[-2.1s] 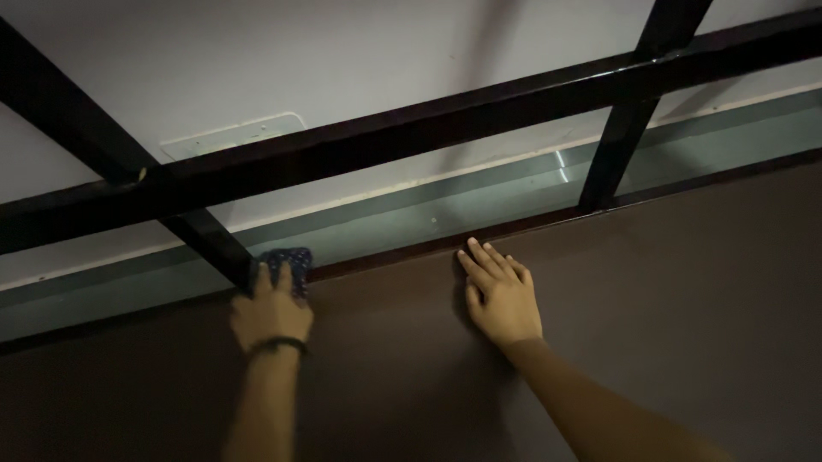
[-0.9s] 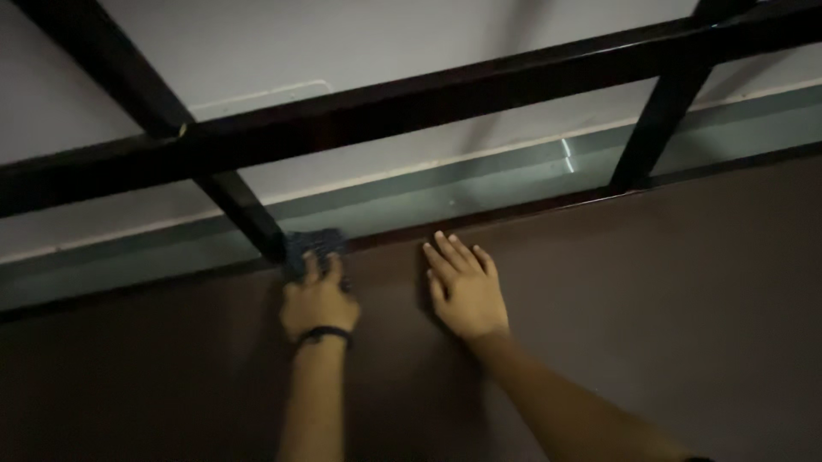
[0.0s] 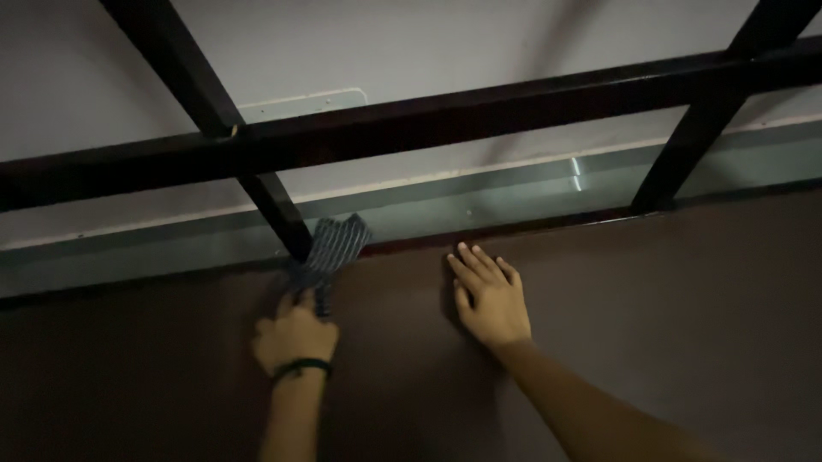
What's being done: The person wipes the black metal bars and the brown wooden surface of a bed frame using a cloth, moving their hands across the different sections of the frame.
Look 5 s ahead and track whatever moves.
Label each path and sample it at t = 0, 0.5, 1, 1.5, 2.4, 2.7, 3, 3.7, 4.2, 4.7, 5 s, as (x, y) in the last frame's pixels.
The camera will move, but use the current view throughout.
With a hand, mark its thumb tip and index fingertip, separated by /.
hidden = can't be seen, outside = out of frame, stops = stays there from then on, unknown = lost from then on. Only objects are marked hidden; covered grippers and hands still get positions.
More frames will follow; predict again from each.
dark blue checked cloth: (329, 254) (364, 247) (339, 282) (348, 295) (311, 287) (349, 284) (395, 281) (434, 254) (571, 306) (532, 235) (564, 251)
left hand: (322, 322)/(306, 291) (388, 295)/(381, 263) (315, 320)/(321, 320) (419, 295)/(411, 269) (401, 273)/(376, 244) (445, 287)/(425, 250) (510, 303)/(491, 253) (509, 275)/(480, 236) (670, 404)/(677, 348) (642, 263)/(607, 213) (683, 292)/(658, 241)
right hand: (460, 284)/(451, 255) (456, 283)/(448, 252) (462, 283)/(451, 251) (460, 279)/(453, 252) (461, 275)/(453, 243) (541, 289)/(531, 256) (615, 298)/(599, 263) (639, 304)/(620, 266) (743, 361)/(728, 329) (734, 359)/(722, 325) (735, 356)/(724, 328)

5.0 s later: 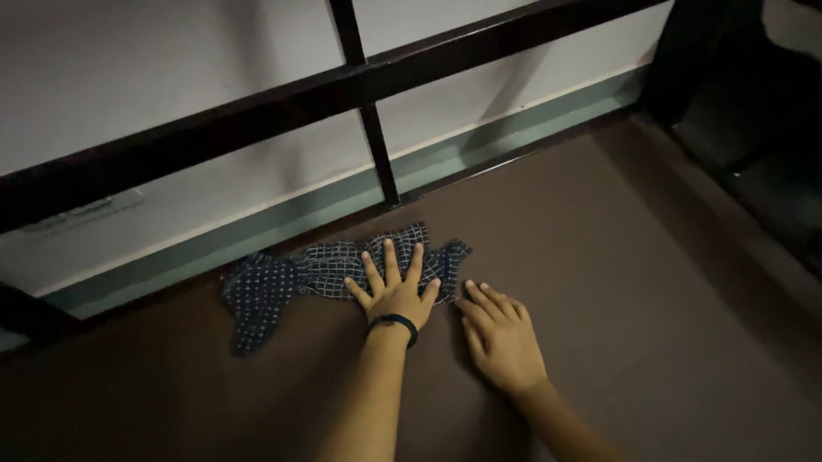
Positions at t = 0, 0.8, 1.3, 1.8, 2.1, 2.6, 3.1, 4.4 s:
dark blue checked cloth: (340, 272) (322, 409) (332, 456) outside outside outside outside outside
left hand: (438, 280)/(417, 244) outside outside outside/(292, 461) outside outside outside outside
right hand: (468, 321)/(461, 300) outside/(350, 421) outside/(359, 437) outside/(425, 452) outside outside outside outside

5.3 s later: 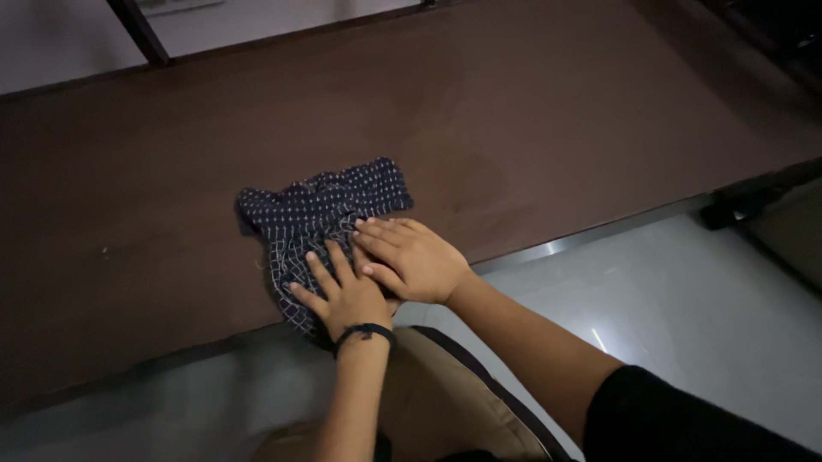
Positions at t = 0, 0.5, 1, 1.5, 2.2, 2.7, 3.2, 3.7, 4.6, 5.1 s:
dark blue checked cloth: (321, 237) (286, 242) (294, 246) (291, 250) (357, 227) (376, 220) (308, 243) (125, 315) (110, 309) (135, 301)
left hand: (405, 294)/(354, 238) (338, 316)/(303, 245) (340, 319)/(334, 255) (382, 304)/(336, 240) (459, 267)/(437, 214) (436, 286)/(423, 229) (325, 319)/(314, 267) (174, 379)/(121, 315) (161, 368)/(114, 302) (256, 339)/(219, 292)
right hand: (365, 269)/(357, 233) (366, 267)/(354, 233) (364, 265)/(355, 236) (363, 262)/(353, 237) (434, 222)/(423, 203) (427, 236)/(416, 211) (316, 322)/(295, 250) (192, 356)/(174, 310) (198, 308)/(180, 280) (187, 310)/(178, 281)

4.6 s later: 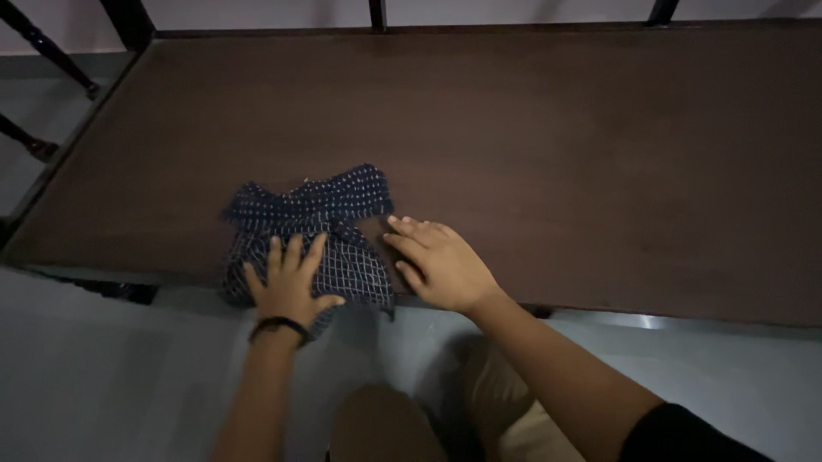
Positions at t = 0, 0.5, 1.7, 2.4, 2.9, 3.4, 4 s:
dark blue checked cloth: (316, 241) (338, 242) (375, 291) (361, 262) (357, 265) (284, 256) (354, 279)
left hand: (338, 306)/(320, 236) (422, 311)/(403, 256) (347, 243)/(355, 204) (376, 310)/(368, 253) (378, 280)/(368, 232) (300, 293)/(277, 236) (411, 280)/(392, 228)
right hand: (400, 267)/(390, 237) (395, 267)/(390, 237) (401, 272)/(394, 240) (410, 256)/(399, 231) (392, 259)/(389, 221) (390, 273)/(377, 236) (394, 258)/(385, 221)

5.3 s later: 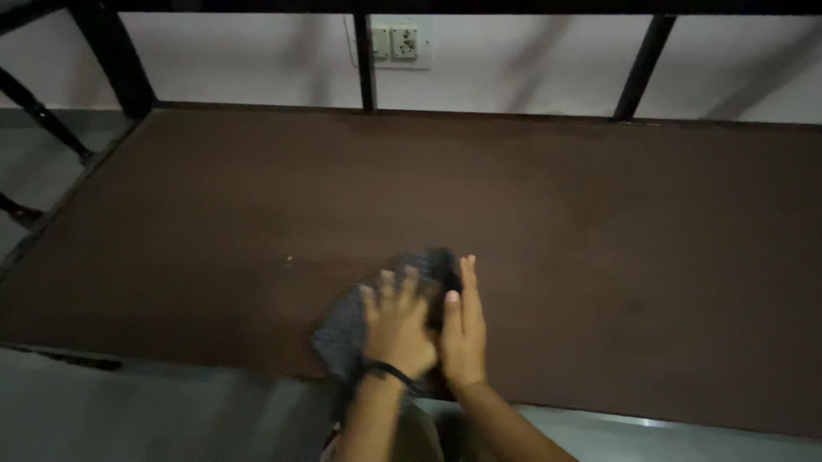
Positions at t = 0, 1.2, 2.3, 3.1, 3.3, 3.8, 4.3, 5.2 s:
dark blue checked cloth: (379, 314) (409, 324) (402, 272) (416, 252) (457, 284) (417, 231) (403, 250) (395, 228)
left hand: (425, 329)/(426, 286) (468, 320)/(463, 282) (463, 253)/(439, 222) (465, 231)/(458, 204) (524, 283)/(529, 247) (460, 206)/(454, 182) (452, 239)/(451, 213) (437, 207)/(430, 180)
right hand: (456, 292)/(466, 260) (469, 291)/(463, 267) (523, 266)/(523, 242) (530, 246)/(529, 233) (545, 231)/(544, 216) (505, 242)/(512, 222) (456, 202)/(461, 190) (438, 210)/(445, 194)

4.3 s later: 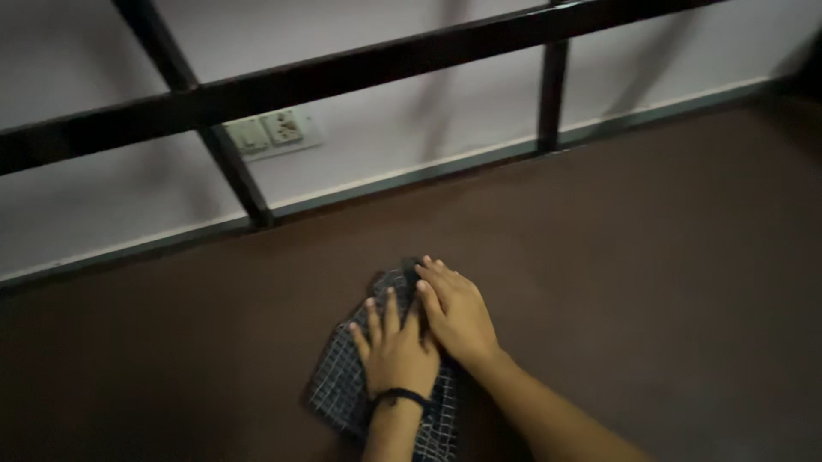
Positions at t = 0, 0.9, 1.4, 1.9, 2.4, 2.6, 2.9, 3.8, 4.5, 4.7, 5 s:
dark blue checked cloth: (381, 359) (363, 336) (308, 297) (343, 278) (242, 304) (265, 330) (312, 360) (308, 429) outside outside outside
left hand: (431, 326)/(416, 295) (401, 296)/(380, 267) (339, 254)/(315, 233) (383, 244)/(367, 223) (271, 261)/(246, 246) (297, 287)/(272, 269) (354, 319)/(333, 292) (348, 379)/(319, 352) (262, 444)/(231, 421) (334, 429)/(304, 399) (346, 454)/(318, 412)
right hand: (424, 288)/(421, 270) (408, 305)/(406, 280) (406, 306)/(401, 283) (406, 305)/(403, 283) (406, 305)/(400, 284) (405, 307)/(401, 283) (402, 314)/(401, 291) (363, 378)/(349, 350) (364, 379)/(345, 357) stops

